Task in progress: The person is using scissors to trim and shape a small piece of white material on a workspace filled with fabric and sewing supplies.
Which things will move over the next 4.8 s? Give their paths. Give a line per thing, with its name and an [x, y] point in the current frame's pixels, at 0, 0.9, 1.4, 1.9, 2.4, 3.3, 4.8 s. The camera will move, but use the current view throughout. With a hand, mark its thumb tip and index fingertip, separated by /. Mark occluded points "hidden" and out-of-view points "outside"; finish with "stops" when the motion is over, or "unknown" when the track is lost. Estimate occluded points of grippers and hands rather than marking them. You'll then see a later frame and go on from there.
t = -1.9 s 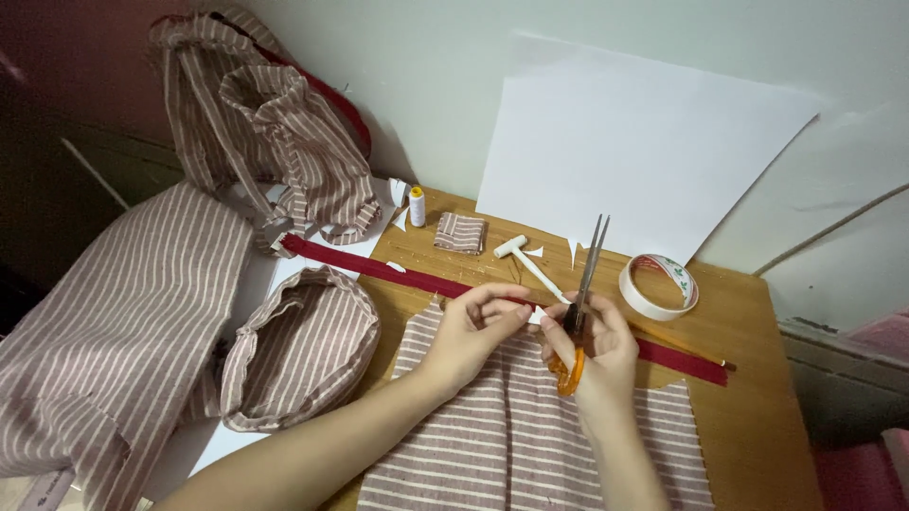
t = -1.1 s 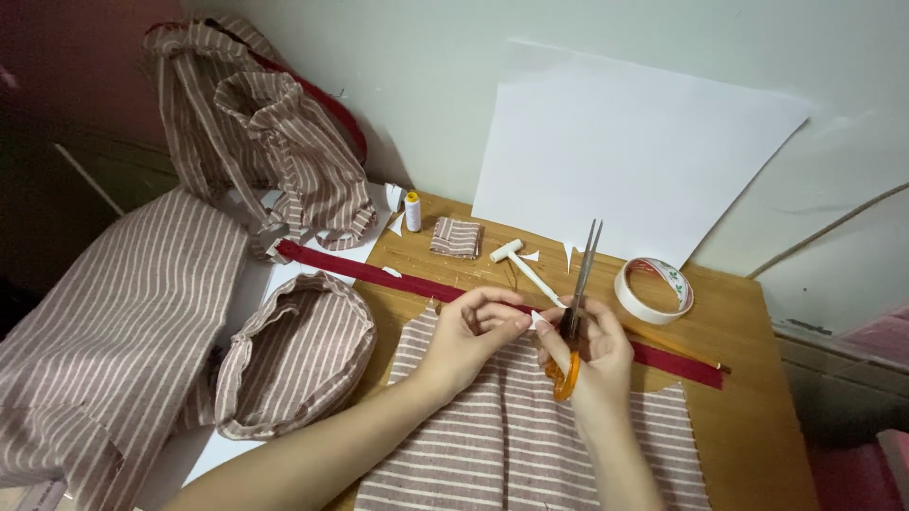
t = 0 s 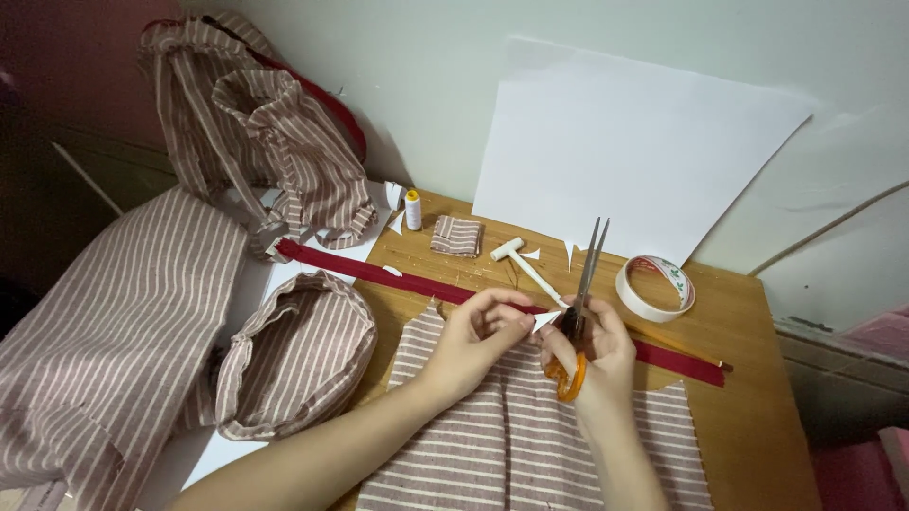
orange-handled scissors: [575, 318] [578, 319] [581, 324] [637, 298] [663, 291] stops
left hand: [530, 326]/[534, 304] [540, 337]/[552, 319] [535, 322]/[539, 311] [527, 317]/[535, 319] [528, 315]/[535, 316] [523, 315]/[537, 304] [530, 325]/[543, 305]
right hand: [543, 328]/[562, 302] [546, 336]/[564, 310] [542, 336]/[582, 299] [626, 328]/[654, 279] [679, 320]/[652, 280] [542, 337]/[544, 309] [544, 333]/[546, 319]

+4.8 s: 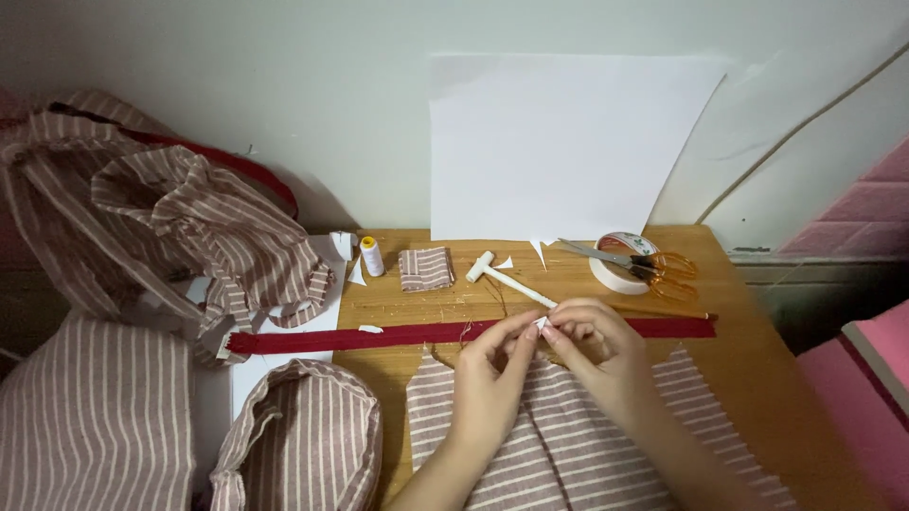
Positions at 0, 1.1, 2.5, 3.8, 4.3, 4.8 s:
small folded white paper piece: [541, 324] [536, 325] [545, 330] [553, 331] [548, 333] [553, 340]
left hand: [536, 338]/[541, 312] [536, 336]/[549, 322] [545, 352]/[549, 311] [549, 344]/[552, 326] [551, 340]/[555, 329] [552, 345]/[558, 338]

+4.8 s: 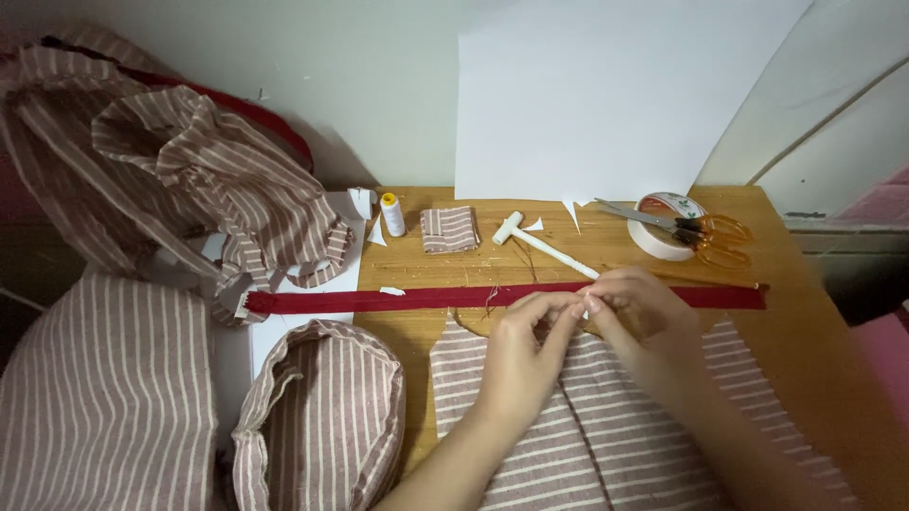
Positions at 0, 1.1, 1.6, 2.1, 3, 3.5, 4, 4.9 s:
small folded white paper piece: [585, 307] [591, 299] [589, 299] [593, 301] [587, 292] [591, 299] [576, 287] [581, 291]
left hand: [585, 312]/[591, 304] [588, 320]/[596, 317] [592, 317]/[597, 312] [590, 317]/[594, 315] [587, 313]/[591, 310] [591, 316]/[595, 318] [576, 299]/[578, 295] [566, 322]/[585, 288]

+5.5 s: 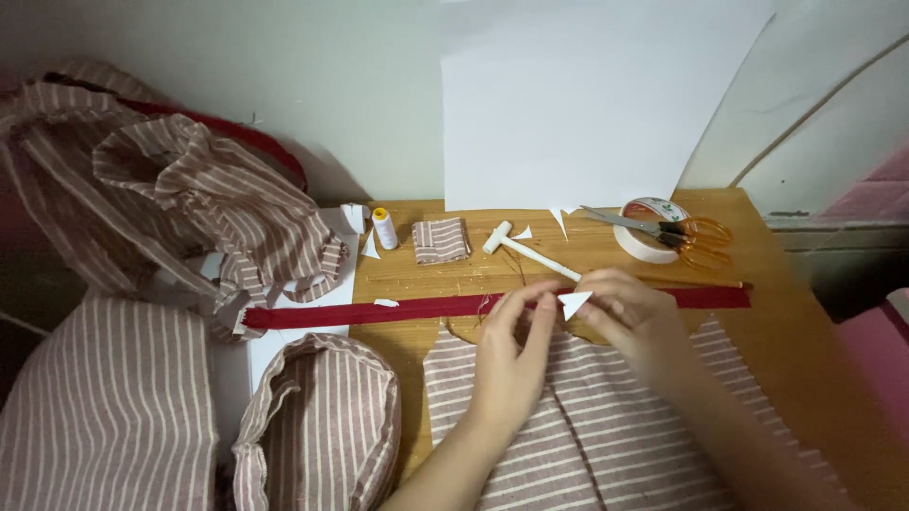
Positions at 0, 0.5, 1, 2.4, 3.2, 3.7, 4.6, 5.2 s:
small folded white paper piece: [572, 302] [563, 305] [571, 307] [587, 309] [589, 314] [580, 316] [581, 313] [573, 296]
left hand: [549, 300]/[561, 282] [568, 310]/[575, 300] [569, 309]/[579, 295] [575, 314]/[583, 291] [581, 313]/[585, 295] [576, 319]/[582, 311] [573, 308]/[573, 291] [558, 296]/[554, 286]
right hand: [581, 314]/[570, 303] [570, 323]/[561, 313] [575, 313]/[557, 307] [586, 302]/[572, 300] [584, 301]/[569, 311] [580, 318]/[578, 316] [585, 288]/[575, 282] [577, 308]/[575, 299]

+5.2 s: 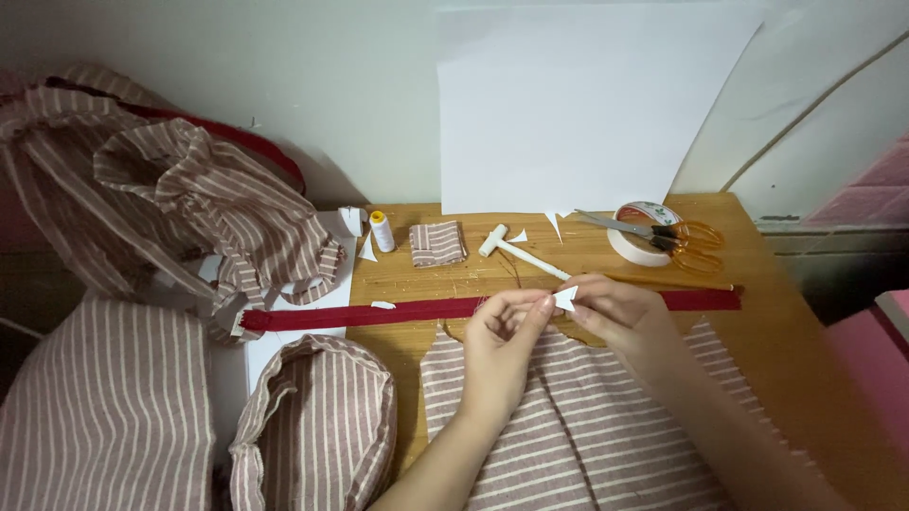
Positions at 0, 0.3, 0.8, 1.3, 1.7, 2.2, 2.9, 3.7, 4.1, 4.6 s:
small folded white paper piece: [565, 298] [567, 300] [563, 292] [572, 293] [587, 306] [579, 310] [570, 307] [554, 295] stops
left hand: [550, 298]/[547, 289] [569, 306]/[563, 299] [560, 310]/[564, 295] [560, 315]/[564, 298] [567, 320]/[578, 302] [558, 310]/[561, 294] [553, 304]/[558, 302] [544, 301]/[544, 293] [551, 304]/[554, 302] [539, 298]/[544, 301]
right hand: [569, 310]/[567, 301] [573, 304]/[572, 298] [567, 306]/[568, 296] [568, 310]/[572, 304] [567, 314]/[561, 299] [565, 321]/[564, 302] [562, 326]/[562, 287] [566, 316]/[557, 287] [564, 318]/[552, 291] [676, 240]/[666, 217]

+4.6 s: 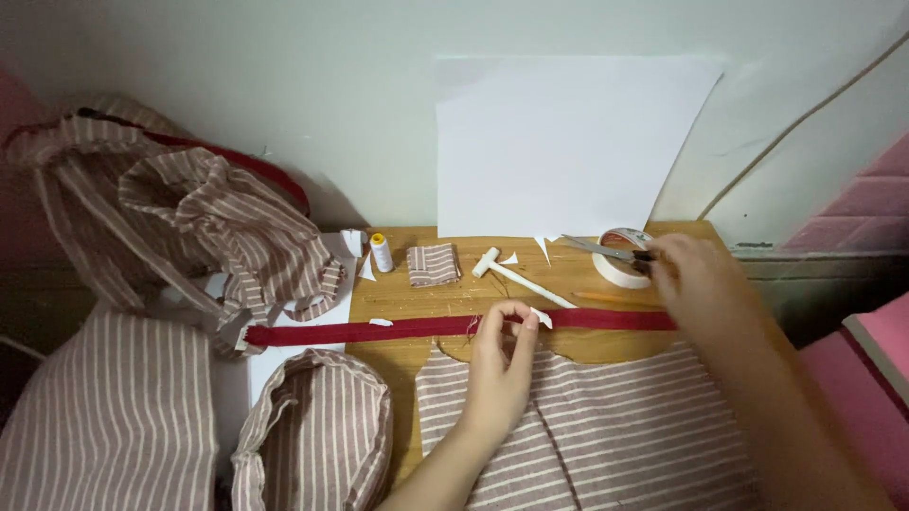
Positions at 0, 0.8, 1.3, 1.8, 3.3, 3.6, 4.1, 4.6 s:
orange-handled scissors: [639, 258] [620, 295] [604, 329] [606, 319] [619, 318] [623, 316] [627, 313] [629, 311]
small folded white paper piece: [541, 317] [527, 308] [520, 305] [530, 309] stops
left hand: [530, 318]/[534, 321] [516, 310]/[517, 304] [513, 311]/[504, 278] [519, 315]/[521, 299] [525, 318]/[527, 307] [526, 318]/[526, 304] [521, 316]/[521, 305] [520, 315]/[520, 299]
right hand: [656, 265]/[647, 245] [642, 301]/[617, 280] [626, 346]/[607, 309] [627, 343]/[620, 297] [640, 332]/[628, 299] [645, 328]/[632, 298] [648, 326]/[635, 293] [650, 323]/[638, 289]

